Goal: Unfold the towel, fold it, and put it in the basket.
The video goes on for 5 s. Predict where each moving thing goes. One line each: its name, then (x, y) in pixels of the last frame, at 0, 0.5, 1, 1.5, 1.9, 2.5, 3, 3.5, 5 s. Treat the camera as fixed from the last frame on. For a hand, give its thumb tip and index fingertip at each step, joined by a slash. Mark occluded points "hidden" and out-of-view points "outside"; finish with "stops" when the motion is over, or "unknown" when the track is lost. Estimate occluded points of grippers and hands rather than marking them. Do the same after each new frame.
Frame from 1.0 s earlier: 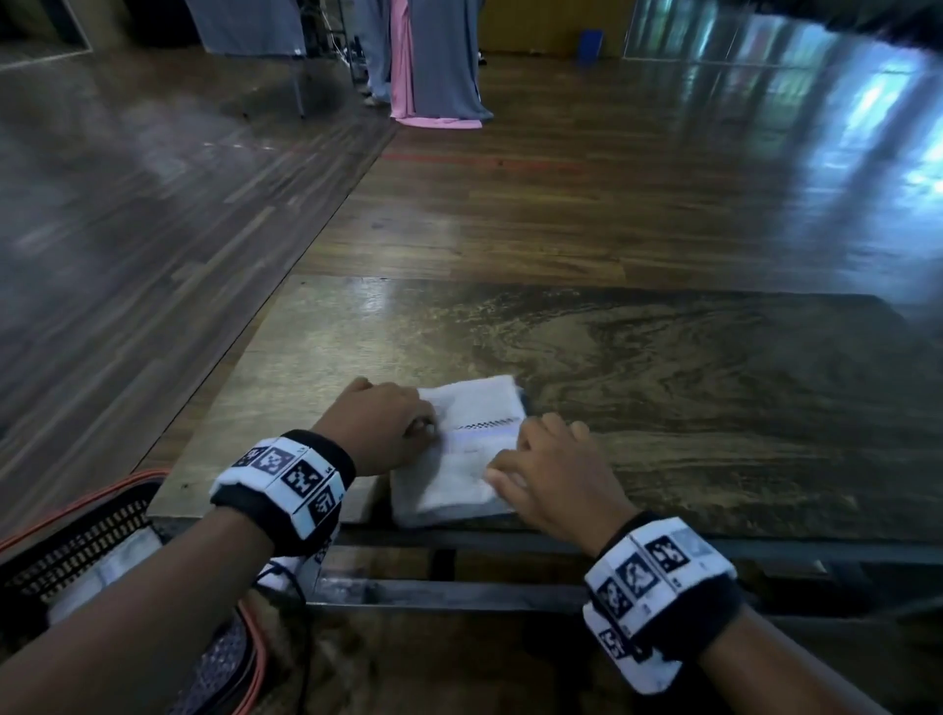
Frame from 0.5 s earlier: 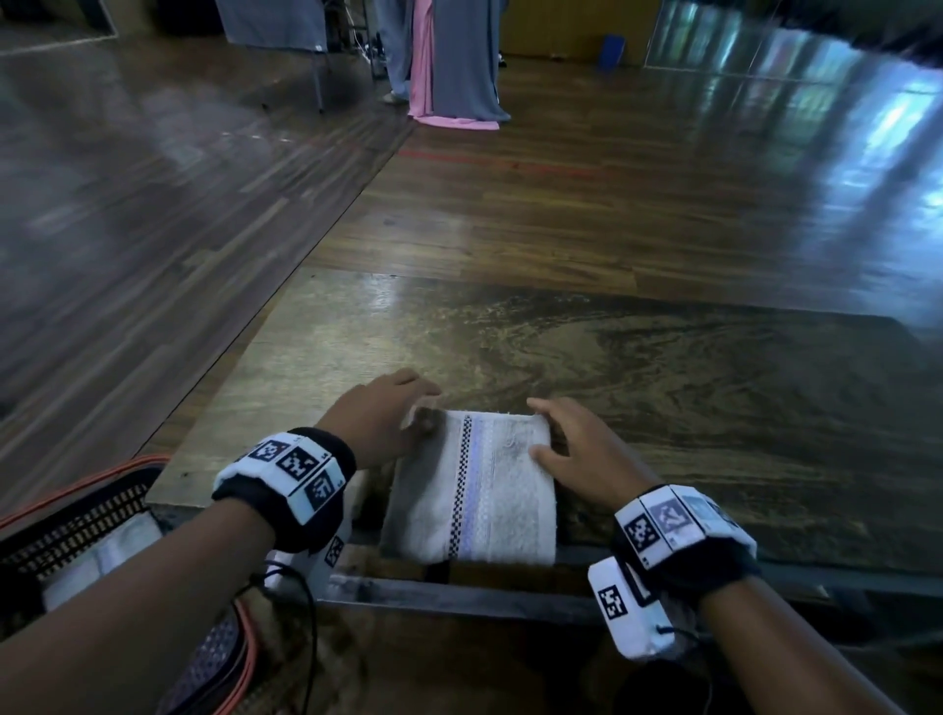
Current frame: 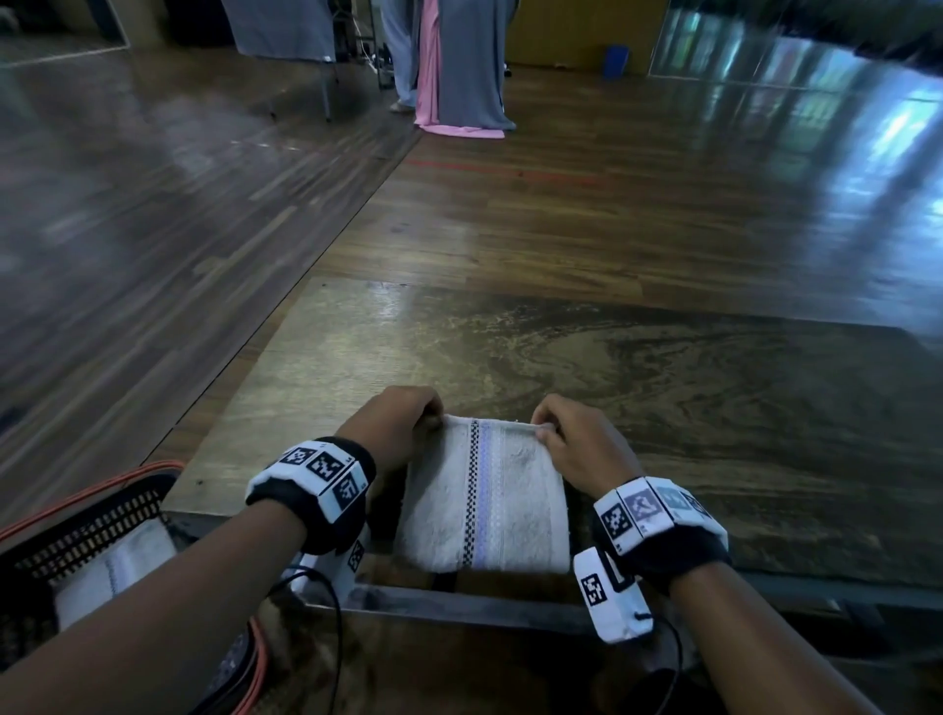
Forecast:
white towel with checkered and lavender stripe: (483, 495) (489, 494) (489, 480) (481, 481) (477, 470) (507, 555) outside outside (112, 580)
left hand: (431, 415)/(436, 418) (471, 455)/(469, 453) (456, 430)/(434, 389) (428, 451)/(384, 482) (435, 444)/(412, 462) (444, 550)/(455, 529) outside unknown
right hand: (538, 427)/(535, 429) (512, 441)/(511, 417) (534, 440)/(566, 393) (545, 442)/(570, 481) (516, 452)/(539, 458) (568, 563)/(562, 526) outside/(495, 694) outside (151, 541)/(154, 548)

